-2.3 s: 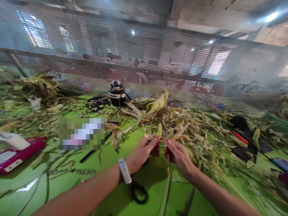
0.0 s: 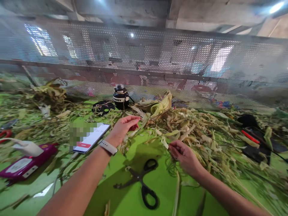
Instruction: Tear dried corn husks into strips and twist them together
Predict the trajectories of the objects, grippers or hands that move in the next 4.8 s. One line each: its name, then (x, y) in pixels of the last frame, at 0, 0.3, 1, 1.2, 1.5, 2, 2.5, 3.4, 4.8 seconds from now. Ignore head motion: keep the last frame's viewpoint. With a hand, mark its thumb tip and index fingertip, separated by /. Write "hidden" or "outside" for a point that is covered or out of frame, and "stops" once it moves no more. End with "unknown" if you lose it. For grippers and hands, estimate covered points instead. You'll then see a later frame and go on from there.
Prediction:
small pale green husk strip: (164, 142) (158, 151) stops
long tapered dried corn husk: hidden hidden (145, 113) (157, 111) (169, 142) (159, 130) (161, 135) (159, 146) (136, 128)
left hand: (140, 121)/(141, 119) (130, 114)/(130, 115) (138, 120)/(140, 119) (138, 118)/(138, 114) (143, 130)/(145, 127) (161, 135)/(157, 138) (162, 138)/(158, 144) (162, 147)/(159, 147) (135, 122)/(134, 120)
right hand: (168, 147)/(170, 152) (164, 154)/(165, 159) (168, 151)/(165, 150) (178, 141)/(175, 137) (169, 136)/(171, 132) (160, 132)/(162, 139) (159, 137)/(160, 139) (162, 147)/(165, 149) (224, 116)/(224, 137)

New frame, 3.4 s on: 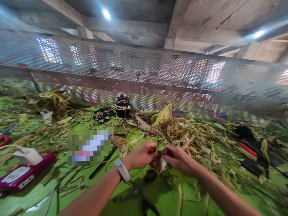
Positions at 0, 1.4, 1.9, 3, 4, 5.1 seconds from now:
long tapered dried corn husk: (160, 156) (137, 137) (168, 143) (167, 143) (142, 120) (138, 113)
black scissors: (140, 192) (140, 192) (140, 192) (140, 192) (140, 192) (150, 189)
left hand: (163, 157)/(159, 157) (137, 131)/(136, 129) (168, 149)/(163, 157) (167, 149)/(163, 155) (135, 120)/(135, 120) (138, 123)/(138, 121)
right hand: (163, 157)/(165, 160) (219, 129)/(221, 148) (167, 137)/(169, 148) (170, 137)/(168, 142) (170, 142)/(169, 138) (170, 197)/(159, 187)

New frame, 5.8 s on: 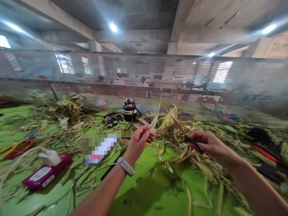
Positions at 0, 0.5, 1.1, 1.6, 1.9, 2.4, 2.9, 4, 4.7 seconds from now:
long tapered dried corn husk: (155, 119) (166, 130) (162, 127) (157, 129) (158, 136) (149, 134) (148, 135) (150, 136) (156, 140)
black scissors: (187, 137) (192, 139) (194, 135) (184, 143) (180, 146) (176, 146) (171, 154) (171, 152) (192, 146)
left hand: (151, 131)/(152, 130) (159, 140)/(160, 139) (159, 139)/(158, 137) (160, 138)/(155, 136) (161, 139)/(156, 138) (157, 135)/(156, 134) (157, 136)/(157, 136) (159, 137)/(158, 136) (160, 149)/(165, 154)
right hand: (190, 145)/(189, 145) (185, 141)/(190, 141) (188, 134)/(194, 138) (178, 144)/(184, 148) (173, 146)/(177, 151) (170, 148)/(176, 152) (164, 156)/(172, 159) (165, 154)/(175, 158) (196, 145)/(197, 145)

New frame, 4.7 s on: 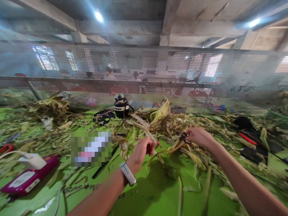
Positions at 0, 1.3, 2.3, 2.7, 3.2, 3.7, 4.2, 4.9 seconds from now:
long tapered dried corn husk: (148, 134) (149, 128) (153, 131) (157, 128) (156, 131) (160, 131) (157, 133) (162, 140)
left hand: (152, 143)/(157, 147) (152, 131)/(154, 138) (162, 142)/(158, 149) (166, 146)/(163, 150) (166, 147)/(163, 151) (167, 150)/(162, 155) (165, 148)/(160, 149) (167, 151)/(162, 149)
right hand: (188, 136)/(188, 136) (160, 143)/(164, 148) (162, 148)/(160, 148) (161, 142)/(164, 140) (161, 143)/(163, 143) (161, 144)/(164, 147) (166, 140)/(168, 142) (167, 149)/(170, 151)

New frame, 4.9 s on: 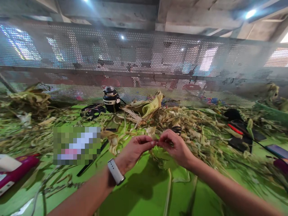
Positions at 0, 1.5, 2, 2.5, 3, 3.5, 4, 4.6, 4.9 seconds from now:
left hand: (157, 145)/(153, 142) (160, 146)/(155, 142) (161, 148)/(157, 144) (156, 145)/(153, 142) (159, 148)/(157, 146) (160, 146)/(157, 145) (161, 145)/(159, 148) (165, 148)/(163, 150) (166, 152)/(162, 148)
right hand: (157, 142)/(161, 144) (160, 138)/(163, 141) (159, 143)/(165, 150) (163, 141)/(162, 139) (164, 145)/(162, 147) (163, 141)/(163, 143) (162, 141)/(164, 142) (162, 142)/(165, 149) (162, 142)/(166, 150)

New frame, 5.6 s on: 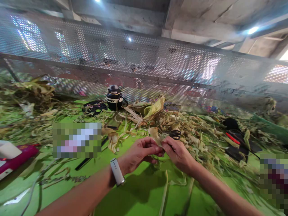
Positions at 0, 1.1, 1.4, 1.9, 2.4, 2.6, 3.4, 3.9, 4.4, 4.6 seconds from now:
left hand: (163, 150)/(158, 148) (160, 151)/(156, 149) (161, 149)/(158, 147) (164, 150)/(161, 150) (163, 147)/(160, 148) (162, 148)/(160, 146) (157, 144)/(156, 142) (159, 147)/(160, 146) (163, 149)/(162, 150) (160, 147)/(159, 147)
right hand: (163, 143)/(166, 152) (163, 149)/(164, 149) (163, 144)/(164, 147) (163, 143)/(165, 146) (164, 143)/(162, 140) (165, 145)/(162, 139) (164, 144)/(162, 140) (164, 145)/(163, 147) (163, 143)/(164, 147) (163, 143)/(163, 144)

